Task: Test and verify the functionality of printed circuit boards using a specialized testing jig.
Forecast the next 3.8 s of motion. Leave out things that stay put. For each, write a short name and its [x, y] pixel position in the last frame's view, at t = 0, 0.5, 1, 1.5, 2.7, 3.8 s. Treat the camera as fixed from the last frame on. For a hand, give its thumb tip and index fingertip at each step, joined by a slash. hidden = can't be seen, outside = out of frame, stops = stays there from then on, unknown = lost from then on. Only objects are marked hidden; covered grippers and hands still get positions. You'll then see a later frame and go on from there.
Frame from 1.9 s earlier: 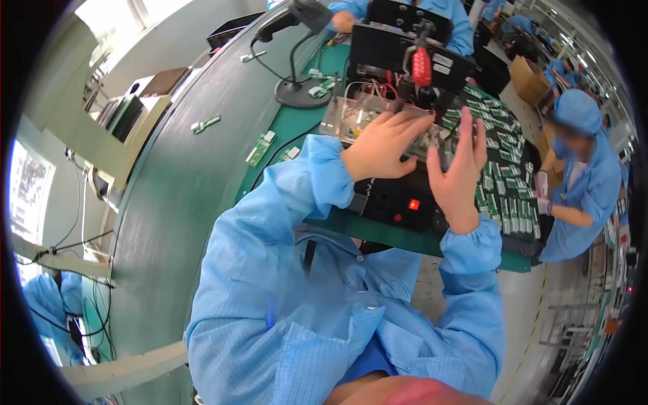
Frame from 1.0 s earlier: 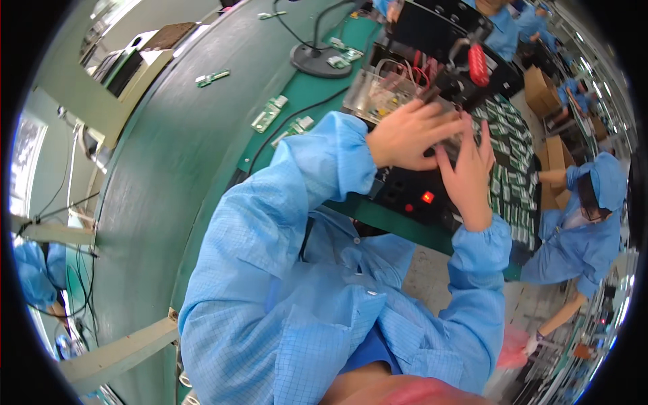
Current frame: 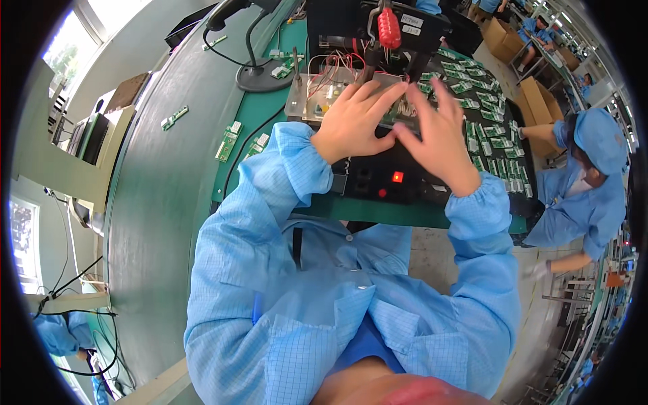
left hand: [392, 133]/[404, 81] [385, 134]/[396, 81] [384, 135]/[393, 76] stops
right hand: [400, 122]/[418, 79] [400, 129]/[412, 87] [422, 116]/[445, 76] [419, 118]/[441, 75] [398, 128]/[409, 81] [398, 127]/[414, 77]

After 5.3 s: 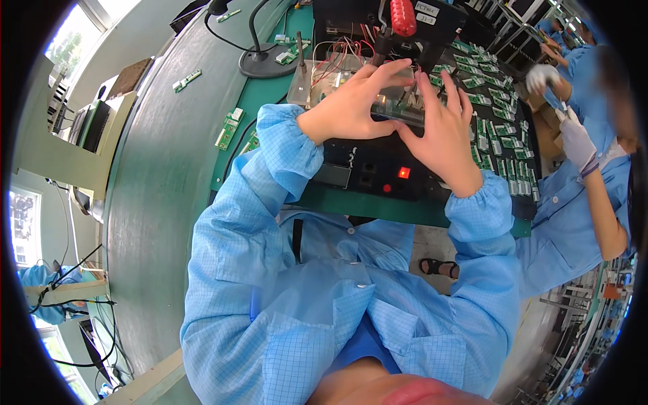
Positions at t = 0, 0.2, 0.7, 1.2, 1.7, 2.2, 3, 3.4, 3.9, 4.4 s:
left hand: [392, 125]/[409, 59] [390, 124]/[407, 59] [395, 126]/[407, 60] [394, 127]/[407, 61] [392, 125]/[402, 75] [391, 125]/[398, 79] [397, 128]/[401, 76] [402, 135]/[405, 72] stops
right hand: [404, 120]/[421, 72] [405, 117]/[422, 69] [408, 120]/[421, 74] [407, 122]/[426, 74] [404, 130]/[422, 76] [408, 130]/[422, 74] [408, 120]/[422, 72] [424, 92]/[423, 84] stops

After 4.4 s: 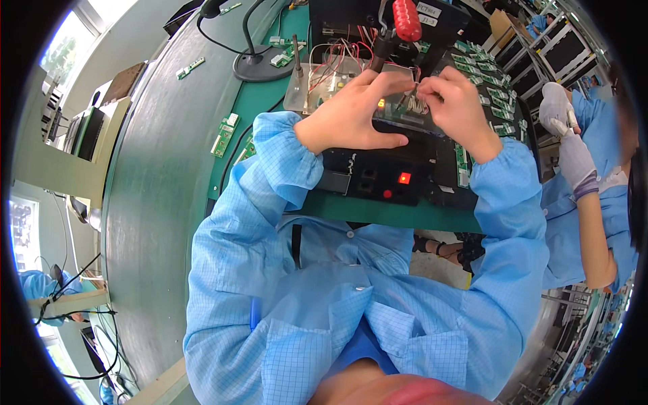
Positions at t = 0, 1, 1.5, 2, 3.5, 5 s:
left hand: [400, 140]/[408, 77] [425, 142]/[433, 109] [429, 147]/[440, 115] [427, 149]/[438, 117] [425, 151]/[436, 116] [423, 147]/[424, 114]
right hand: [427, 91]/[423, 86] [407, 86]/[407, 74] [411, 88]/[411, 78] [411, 88]/[411, 80] [408, 91]/[406, 84] [426, 93]/[424, 80]

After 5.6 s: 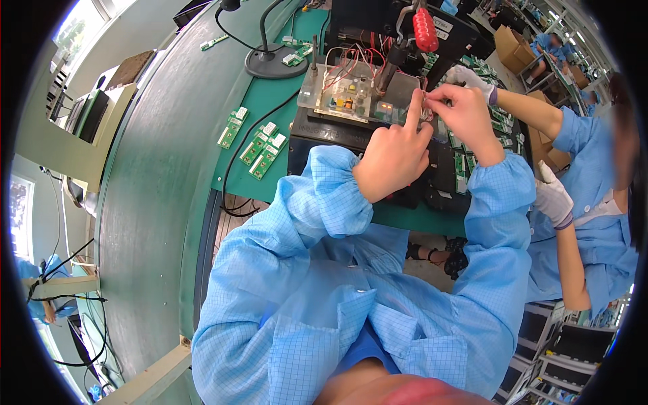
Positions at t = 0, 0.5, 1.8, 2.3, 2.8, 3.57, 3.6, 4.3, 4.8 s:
red toggle clamp handle: [425, 30] [425, 30] [425, 30] [426, 29] outside [424, 31] stops
left hand: [422, 152]/[418, 130] [419, 152]/[418, 136] [417, 150]/[418, 136] [427, 180]/[426, 168] [415, 184]/[412, 179] [426, 146]/[424, 135] stops
right hand: [428, 100]/[429, 96] [427, 101]/[428, 99] [427, 100]/[429, 97] [419, 51]/[426, 21] outside [433, 93]/[434, 82] [431, 95]/[433, 87] [431, 101]/[432, 99] [431, 99]/[432, 97]

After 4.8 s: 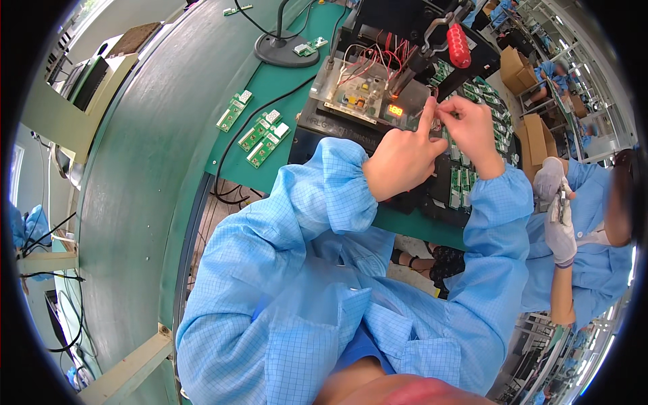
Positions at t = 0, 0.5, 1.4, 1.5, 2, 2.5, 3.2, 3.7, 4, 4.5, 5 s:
right hand: [440, 111]/[441, 109] [439, 111]/[441, 110] [435, 110]/[438, 110] [435, 110]/[439, 111] [440, 111]/[443, 102] [441, 113]/[442, 109] [437, 111]/[438, 111] [439, 111]/[439, 111] [437, 110]/[438, 110] [438, 112]/[439, 110] [435, 98]/[436, 88]

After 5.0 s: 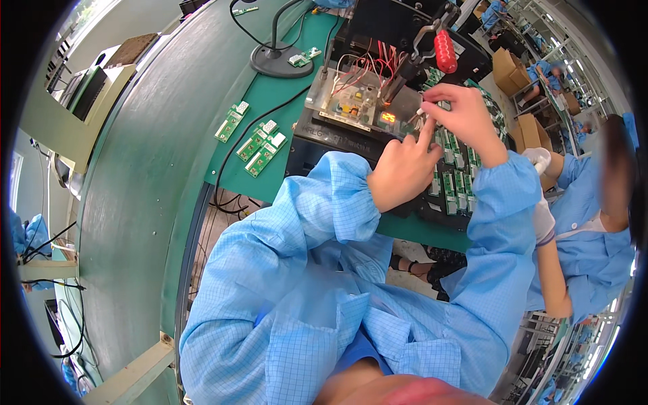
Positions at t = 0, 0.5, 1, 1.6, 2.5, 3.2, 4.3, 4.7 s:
left hand: [427, 164]/[427, 153] [430, 164]/[430, 155] [423, 197]/[424, 182] [399, 202]/[401, 193] [397, 203]/[399, 195] [429, 177]/[433, 155] [428, 167]/[428, 155] [429, 166]/[430, 155]
right hand: [427, 103]/[428, 93] [420, 113]/[421, 107] [423, 106]/[426, 98] [423, 108]/[426, 102] [422, 110]/[425, 105] [423, 106]/[425, 99] [417, 112]/[418, 109] [418, 113]/[418, 110]

